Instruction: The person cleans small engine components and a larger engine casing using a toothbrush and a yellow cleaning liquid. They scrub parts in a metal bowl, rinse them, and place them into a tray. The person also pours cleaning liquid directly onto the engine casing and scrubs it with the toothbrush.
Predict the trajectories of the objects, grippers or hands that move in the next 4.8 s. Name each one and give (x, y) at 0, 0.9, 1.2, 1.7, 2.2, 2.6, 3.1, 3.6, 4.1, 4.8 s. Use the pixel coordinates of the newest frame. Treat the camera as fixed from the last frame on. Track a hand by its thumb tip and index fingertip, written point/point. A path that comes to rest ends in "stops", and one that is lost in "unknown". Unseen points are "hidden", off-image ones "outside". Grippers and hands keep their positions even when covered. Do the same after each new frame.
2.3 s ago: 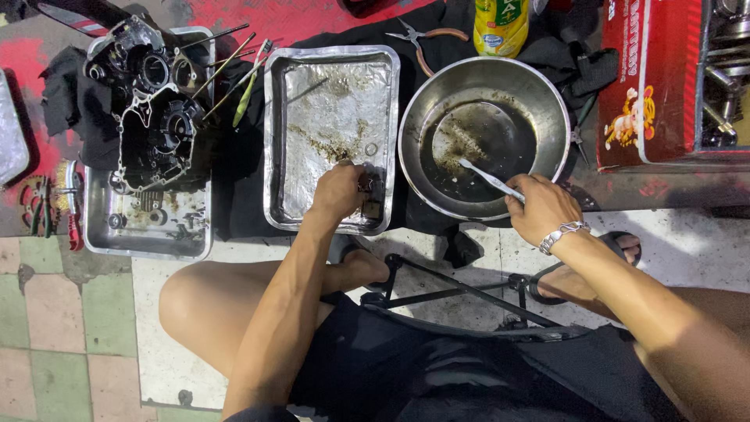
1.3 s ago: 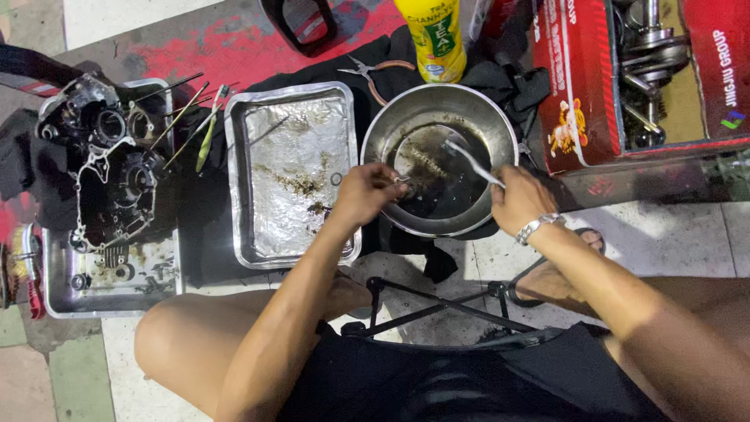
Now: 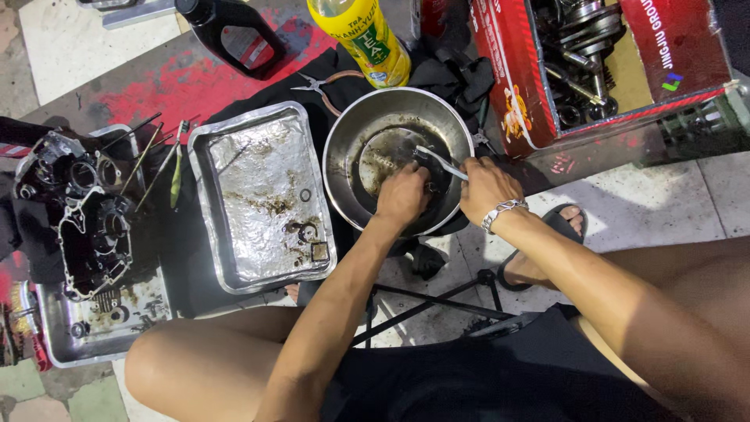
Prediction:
white toothbrush: (444, 164) (448, 170) (445, 172) (428, 180) (394, 172) stops
small star-shaped metal plate: (429, 185) (421, 182) (422, 183) (410, 184) (402, 183) (397, 181) (391, 176) (397, 175) (401, 170) (439, 157)
small round metal cam disc: hidden hidden hidden hidden (422, 182) (423, 178) (447, 160) (422, 176) (424, 175) (385, 181)
left hand: (428, 196)/(426, 177) (417, 195)/(417, 169) (421, 198)/(419, 173) (417, 192)/(409, 183) (394, 191)/(400, 178) (394, 192)/(391, 170) (386, 185)/(385, 172) (388, 178)/(391, 170) (395, 179)/(395, 168) (388, 181)/(387, 171)
right hand: (464, 184)/(467, 168) (464, 187)/(466, 172) (463, 188)/(466, 174) (451, 194)/(452, 169) (433, 184)/(429, 177) (439, 180)/(434, 170) (444, 168)/(445, 157) (432, 181)/(427, 176) (434, 181)/(430, 165) (447, 160)/(448, 164)

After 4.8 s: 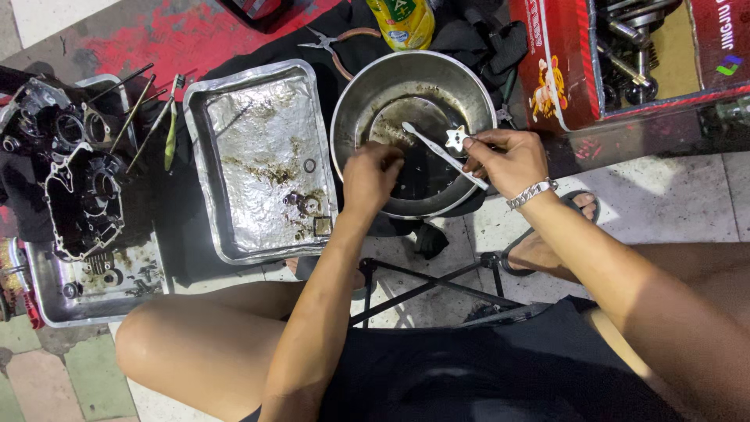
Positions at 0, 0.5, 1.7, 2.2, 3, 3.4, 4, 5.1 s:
small star-shaped metal plate: (457, 138) (447, 147) (435, 152) (430, 157) (425, 152) (428, 152) (431, 156) (427, 162)
small round metal cam disc: (396, 162) hidden (439, 146) (438, 146) (437, 149) (438, 149) (435, 154) (428, 165)
left hand: (400, 162)/(399, 151) (419, 173)/(413, 165) (425, 160)/(419, 146) (418, 162)/(420, 148) (414, 163)/(413, 151) (417, 164)/(415, 143) (421, 165)/(420, 148) (419, 175)/(416, 156)
right hand: (466, 142)/(466, 146) (462, 150)/(458, 151) (446, 161)/(448, 152) (442, 165)/(444, 152) (445, 163)/(442, 136) (447, 159)/(446, 138) (446, 164)/(445, 145) (442, 173)/(435, 155)

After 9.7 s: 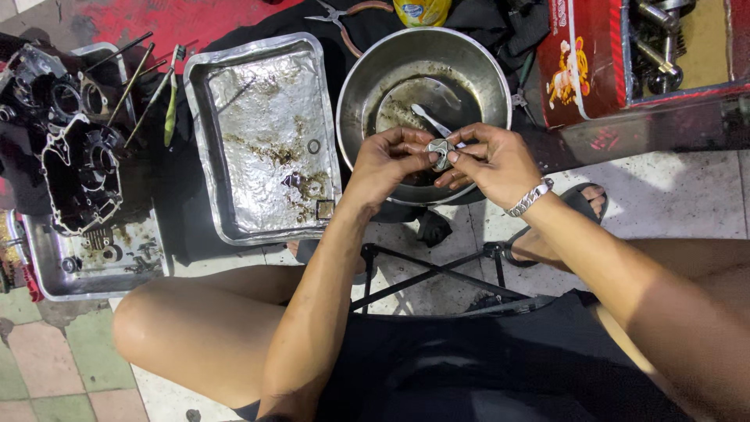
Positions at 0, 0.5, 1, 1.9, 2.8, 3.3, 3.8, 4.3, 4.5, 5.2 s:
yellow-labelled plastic tea bottle: (422, 9) (422, 9) (422, 9) (422, 9) (422, 9) outside (472, 14) (532, 187) (522, 182) (530, 187)
small star-shaped metal plate: (439, 152) (439, 156) (441, 154) (446, 143) (440, 140) (405, 137) (398, 135) (406, 133) stops
small round metal cam disc: (439, 156) (439, 160) (440, 158) (446, 146) (440, 142) (405, 139) (399, 137) (407, 136) stops
left hand: (433, 159)/(430, 141) (435, 163)/(432, 145) (419, 154)/(428, 139) (435, 161)/(426, 149) (431, 153)/(434, 146) (394, 143)/(400, 139) (391, 138)/(395, 135) (399, 136)/(403, 135) stops
right hand: (451, 154)/(447, 144) (453, 158)/(447, 146) (451, 158)/(451, 146) (452, 153)/(455, 133) (451, 152)/(449, 138) outside (467, 91)/outside (519, 219)/(542, 159) (510, 215)/(536, 157) (515, 221)/(543, 167)

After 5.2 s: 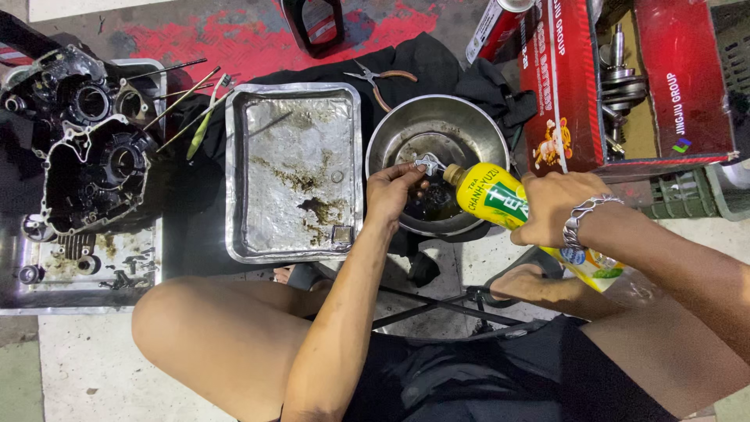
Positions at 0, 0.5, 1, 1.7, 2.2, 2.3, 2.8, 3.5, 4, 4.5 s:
white toothbrush: (437, 163) (437, 163) (437, 163) (437, 163) (437, 163) (437, 163) (437, 163) (437, 163) (437, 163) (481, 193)
yellow-labelled plastic tea bottle: (533, 216) (535, 216) (545, 233) (549, 233) (532, 134) (535, 96) (476, 32) (472, 40) (478, 43) (478, 43)
small star-shaped metal plate: (427, 164) (428, 171) (425, 169) (430, 169) (422, 167) (422, 167) (424, 172) (423, 169) (446, 158) (449, 144)
small round metal cam disc: (427, 166) (428, 173) (425, 171) (430, 170) (422, 168) (422, 168) (424, 173) (423, 171) (446, 160) (448, 146)
left hand: (420, 169)/(422, 167) (428, 174)/(425, 172) (418, 180)/(424, 169) (422, 183)/(430, 170) (419, 168)/(416, 167) (419, 170)/(417, 169) (425, 178)/(415, 170) (423, 175)/(413, 166) (436, 164)/(434, 153) (440, 148)/(439, 139)
right hand: (521, 242)/(540, 203) (521, 242)/(538, 200) (525, 256)/(540, 215) (524, 256)/(540, 217) (507, 163)/(529, 124) (506, 128)/(536, 83) (446, 51)/(481, 15) (444, 61)/(475, 27) (499, 204)/(506, 164) (492, 259)/(484, 225)

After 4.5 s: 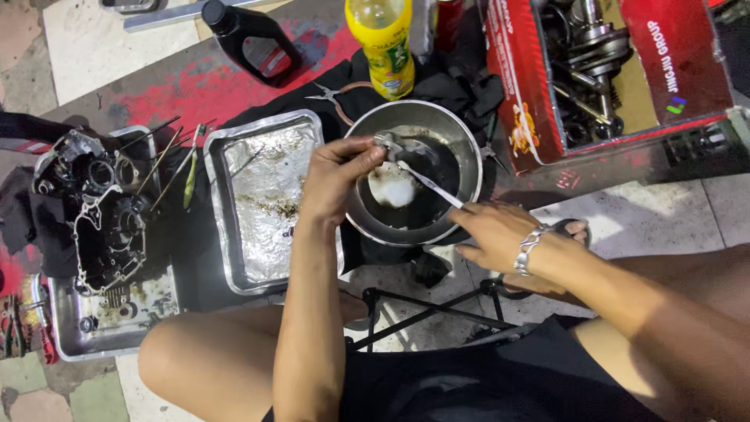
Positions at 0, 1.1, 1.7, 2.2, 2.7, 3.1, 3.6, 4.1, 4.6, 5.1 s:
white toothbrush: (435, 188) (412, 157) stops
small star-shaped metal plate: (388, 147) (435, 187) (434, 188) (435, 190) (437, 190) (436, 190) (438, 187) (433, 186) (437, 188) (442, 184)
small round metal cam disc: (388, 149) (435, 189) (434, 190) (435, 192) (437, 193) (436, 192) (438, 189) (433, 188) (437, 190) (442, 186)
left hand: (378, 153)/(378, 143) (424, 194)/(422, 186) (419, 191)/(425, 188) (419, 188)/(425, 189) (420, 188)/(426, 190) (420, 188)/(426, 189) (419, 185)/(427, 186) (435, 204)/(428, 187) (433, 196)/(429, 189) (432, 192)/(429, 180)
right hand: (463, 252)/(453, 217) (449, 196)/(443, 189) (448, 198)/(442, 193) (451, 197)/(444, 195) (451, 197)/(446, 195) stops

